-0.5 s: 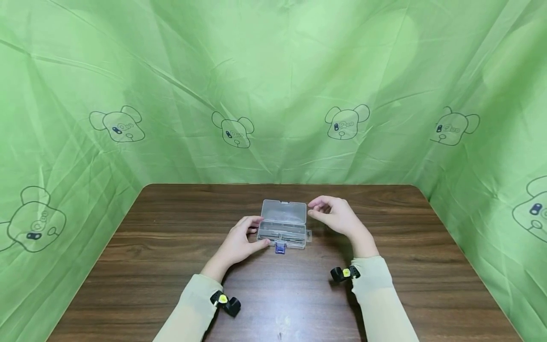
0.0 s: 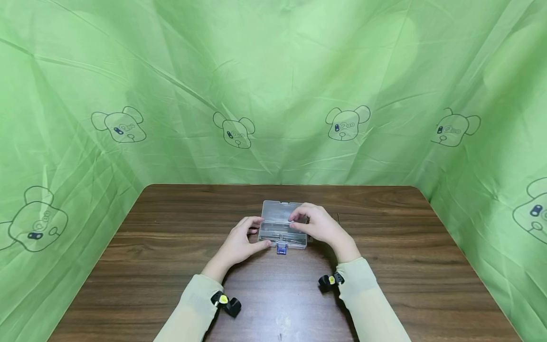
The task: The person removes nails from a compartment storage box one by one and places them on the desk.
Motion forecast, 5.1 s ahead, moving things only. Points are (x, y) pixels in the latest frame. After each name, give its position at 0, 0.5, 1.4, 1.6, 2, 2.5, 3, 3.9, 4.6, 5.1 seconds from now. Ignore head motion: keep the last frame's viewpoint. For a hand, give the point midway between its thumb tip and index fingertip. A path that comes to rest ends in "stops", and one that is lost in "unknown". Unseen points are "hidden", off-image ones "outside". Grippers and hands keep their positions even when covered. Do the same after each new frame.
thin metal nail: hidden hidden hidden hidden hidden hidden hidden (287, 225) (300, 213) (322, 203)
right hand: (289, 225) (288, 231) (288, 233) (288, 233) (288, 233) (293, 234) (294, 235) (294, 233) (307, 217) (329, 205)

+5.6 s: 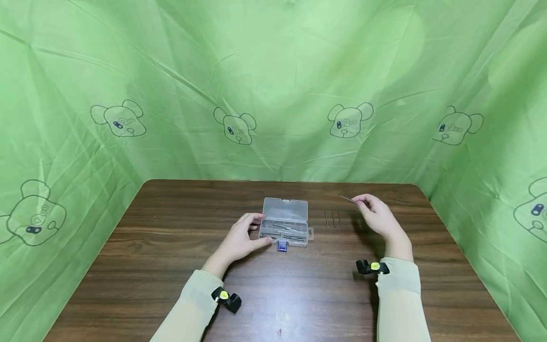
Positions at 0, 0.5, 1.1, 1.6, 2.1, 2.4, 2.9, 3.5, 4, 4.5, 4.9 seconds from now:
thin metal nail: (349, 199) (354, 210) (351, 217) (348, 217) (346, 218) (346, 218) hidden hidden (346, 217) stops
right hand: (355, 202) (360, 210) (357, 224) (353, 222) (349, 223) (350, 221) (340, 214) (297, 215) (285, 225) stops

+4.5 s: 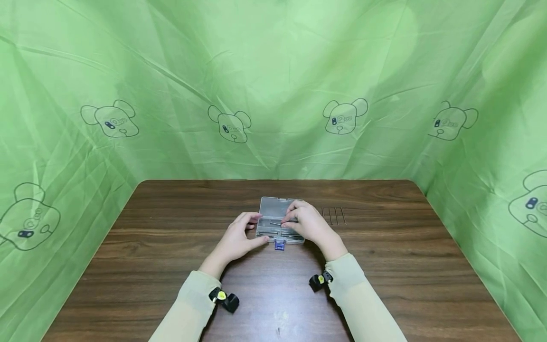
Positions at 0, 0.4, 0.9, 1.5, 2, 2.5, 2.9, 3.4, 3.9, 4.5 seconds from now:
thin metal nail: hidden hidden hidden hidden hidden hidden hidden (284, 225) (284, 219) (301, 202)
right hand: (281, 226) (281, 227) (282, 228) (283, 229) (284, 229) (286, 229) (289, 230) (289, 229) (289, 223) (307, 206)

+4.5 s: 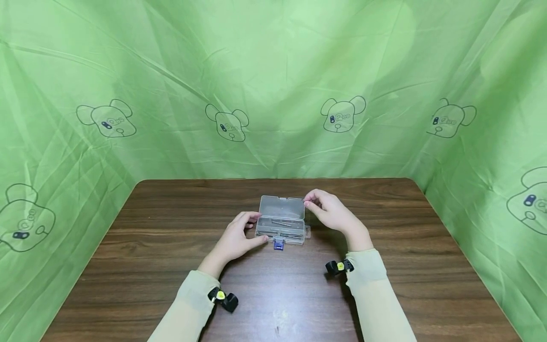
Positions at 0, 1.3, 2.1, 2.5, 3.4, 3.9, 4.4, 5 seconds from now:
thin metal nail: (298, 200) (351, 212) stops
right hand: (305, 205) (350, 206) (349, 209) (350, 208) (326, 199) (293, 212) (283, 221) (281, 224)

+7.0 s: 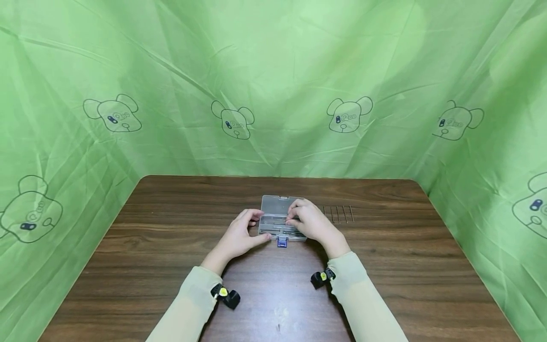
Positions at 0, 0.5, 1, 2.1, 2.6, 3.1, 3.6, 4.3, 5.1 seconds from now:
thin metal nail: hidden hidden (284, 220) (309, 203) (321, 201) (320, 212) (320, 227) (332, 235) (331, 242)
right hand: (286, 224) (287, 224) (287, 221) (304, 198) (317, 197) (316, 203) (315, 217) (330, 231) (327, 238)

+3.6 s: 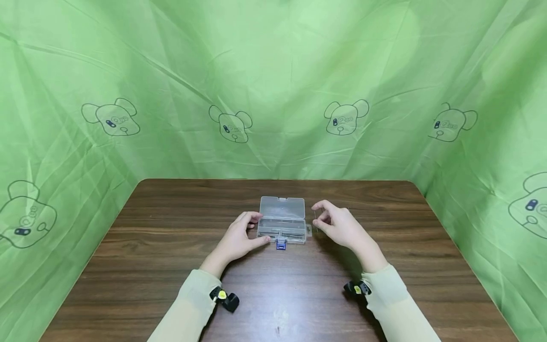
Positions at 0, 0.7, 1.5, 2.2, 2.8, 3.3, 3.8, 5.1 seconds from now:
thin metal nail: (317, 226) (330, 235) (329, 241) (330, 244) hidden hidden hidden hidden
right hand: (313, 217) (327, 231) (325, 238) (311, 224) (286, 219) (283, 227) stops

